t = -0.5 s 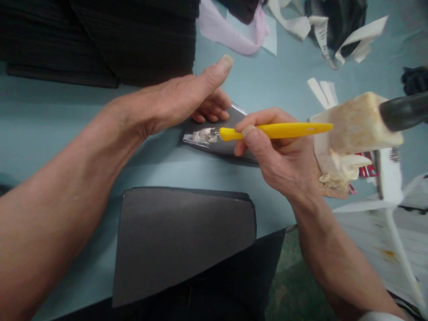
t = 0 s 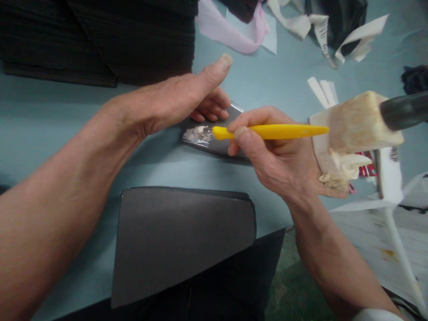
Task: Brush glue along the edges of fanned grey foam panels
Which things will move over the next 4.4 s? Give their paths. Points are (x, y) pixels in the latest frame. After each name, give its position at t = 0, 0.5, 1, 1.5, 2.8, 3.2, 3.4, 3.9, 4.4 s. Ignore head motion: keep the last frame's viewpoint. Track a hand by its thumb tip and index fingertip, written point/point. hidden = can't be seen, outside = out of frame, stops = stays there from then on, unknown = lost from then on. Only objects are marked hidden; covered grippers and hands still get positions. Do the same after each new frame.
yellow-handled glue brush: (255, 133) (248, 133) (274, 145) (294, 152) (337, 161) (344, 163) (350, 164) (375, 155) (346, 71)
fanned grey foam panels with glued edges: (226, 125) (223, 126) (226, 129) (227, 127) hidden hidden hidden (235, 125) (237, 127)
right hand: (232, 129)/(228, 138) (227, 130)/(222, 141) (252, 142)/(246, 148) (275, 149)/(266, 155) (326, 157)/(309, 163) (332, 158)/(317, 160) (338, 161)/(324, 163) (369, 149)/(350, 150) (358, 41)/(310, 79)

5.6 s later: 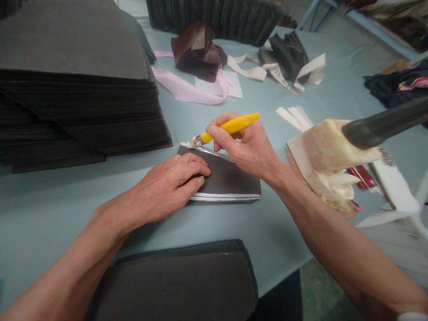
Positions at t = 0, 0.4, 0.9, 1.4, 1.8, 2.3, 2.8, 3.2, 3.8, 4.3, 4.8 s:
yellow-handled glue brush: (224, 129) (244, 136) (271, 145) (324, 163) (367, 216) (377, 254) (365, 258) (372, 267) (387, 288) (370, 275) (363, 273)
left hand: (204, 178)/(211, 181) (205, 177)/(210, 177) (206, 180)/(211, 176) (206, 179)/(210, 176) (214, 192)/(209, 172) (207, 200)/(207, 174) (205, 201)/(205, 177) (208, 201)/(205, 176) (200, 208)/(207, 178) (191, 213)/(191, 176) (191, 212)/(190, 180)
right hand: (200, 127)/(207, 137) (221, 136)/(225, 144) (251, 142)/(252, 152) (298, 159)/(293, 168) (341, 204)/(331, 204) (356, 241)/(347, 240) (346, 244)/(331, 243) (352, 252)/(339, 250) (377, 277)/(348, 266) (354, 261)/(338, 257) (349, 261)/(329, 253)

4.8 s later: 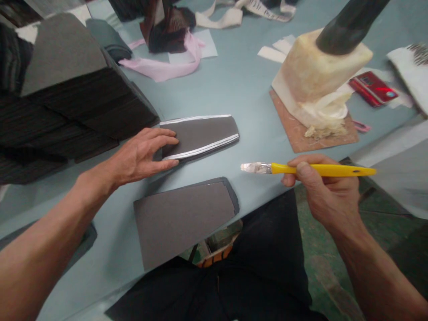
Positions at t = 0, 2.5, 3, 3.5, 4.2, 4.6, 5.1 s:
yellow-handled glue brush: (308, 169) hidden hidden hidden hidden hidden (367, 219)
fanned grey foam panels with glued edges: (196, 137) hidden hidden (116, 306) outside (68, 312) (132, 246)

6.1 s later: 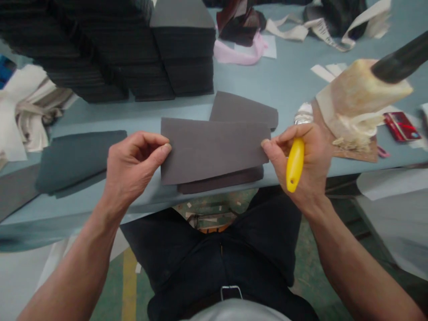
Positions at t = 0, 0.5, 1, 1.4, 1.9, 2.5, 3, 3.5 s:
yellow-handled glue brush: (299, 148) (287, 165) (287, 166) (287, 166) (286, 166) (283, 166) stops
fanned grey foam panels with glued edges: (214, 150) (215, 162) (215, 160) (218, 161) stops
left hand: (171, 147)/(167, 146) (179, 162)/(179, 161) (181, 159)/(179, 157) (186, 159)/(182, 157) stops
right hand: (260, 143)/(278, 144) (256, 158)/(273, 157) (258, 160)/(276, 159) (262, 160)/(277, 160) (263, 161)/(275, 159) stops

